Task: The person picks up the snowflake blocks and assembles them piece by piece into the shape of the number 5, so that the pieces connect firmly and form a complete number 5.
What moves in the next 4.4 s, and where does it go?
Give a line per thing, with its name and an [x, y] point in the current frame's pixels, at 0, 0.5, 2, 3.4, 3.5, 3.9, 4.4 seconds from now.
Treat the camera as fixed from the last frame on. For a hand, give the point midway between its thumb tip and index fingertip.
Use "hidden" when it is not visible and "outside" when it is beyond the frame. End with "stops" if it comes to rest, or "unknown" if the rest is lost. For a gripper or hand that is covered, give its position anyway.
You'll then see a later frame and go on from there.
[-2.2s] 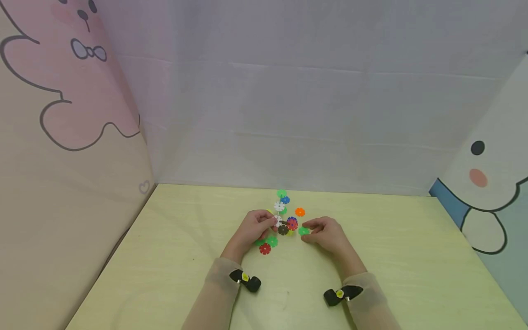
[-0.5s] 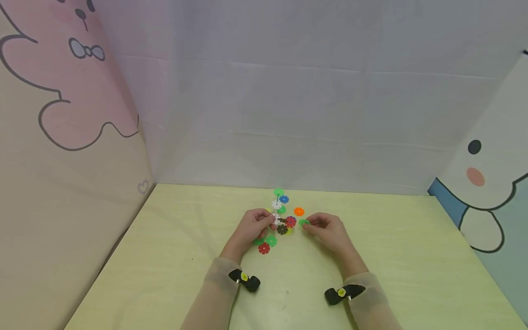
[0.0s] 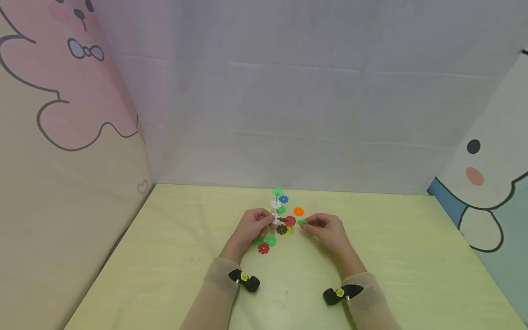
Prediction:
right hand: [302, 225] [301, 227] [299, 227] [303, 222] [303, 221] [301, 212] [298, 210]

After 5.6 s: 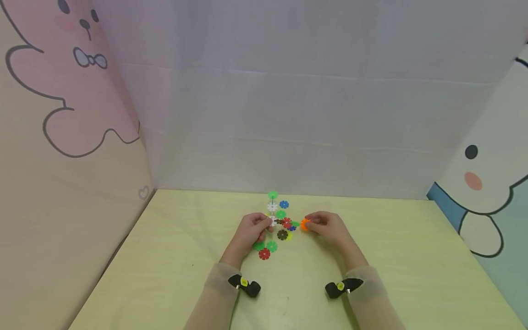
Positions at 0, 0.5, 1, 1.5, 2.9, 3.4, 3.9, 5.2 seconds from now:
green and white snowflake block assembly: [272, 207] [272, 208] [272, 207] [273, 206] [276, 208] [277, 209] [277, 209] [285, 210]
red snowflake block: [287, 223] [286, 222] [286, 222] [286, 222] [288, 227] [288, 228] [288, 227] [283, 233]
green snowflake block: [295, 225] [295, 224] [295, 224] [294, 224] [296, 230] [296, 230] [296, 230] [288, 239]
orange snowflake block: [305, 225] [306, 227] [304, 229] [303, 229] [303, 232] [304, 233] [304, 233] [294, 244]
right hand: [305, 223] [306, 225] [304, 227] [303, 226] [302, 229] [302, 230] [302, 229] [292, 241]

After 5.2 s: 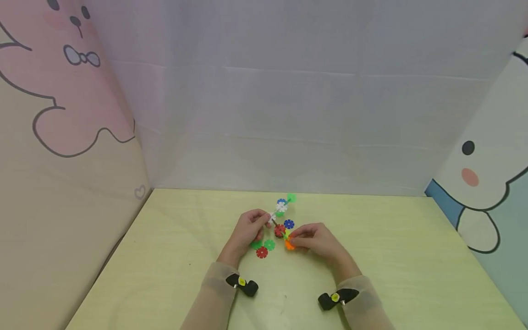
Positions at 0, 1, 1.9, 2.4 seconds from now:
green and white snowflake block assembly: [281, 208] [292, 202] [281, 196] [281, 195]
dark brown snowflake block: [275, 223] [278, 206] [269, 201] [269, 201]
red snowflake block: [280, 231] [278, 215] [270, 209] [270, 209]
green snowflake block: [285, 237] [279, 223] [272, 217] [272, 217]
orange snowflake block: [290, 243] [280, 232] [274, 224] [274, 224]
left hand: [269, 218] [277, 230] [271, 224] [270, 224]
right hand: [289, 239] [283, 230] [289, 224] [290, 224]

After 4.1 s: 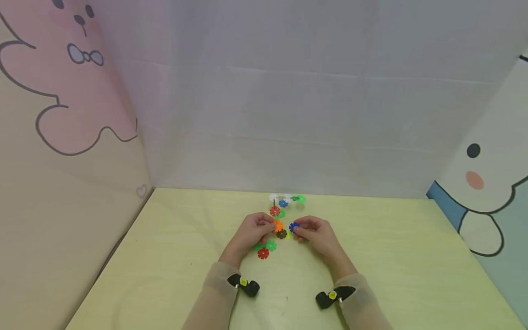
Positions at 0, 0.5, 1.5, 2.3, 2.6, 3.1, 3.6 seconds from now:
dark blue snowflake block: [294, 227] [292, 226] [288, 228] [286, 226] stops
right hand: [293, 226] [292, 226] [287, 229] [287, 228] [286, 233] stops

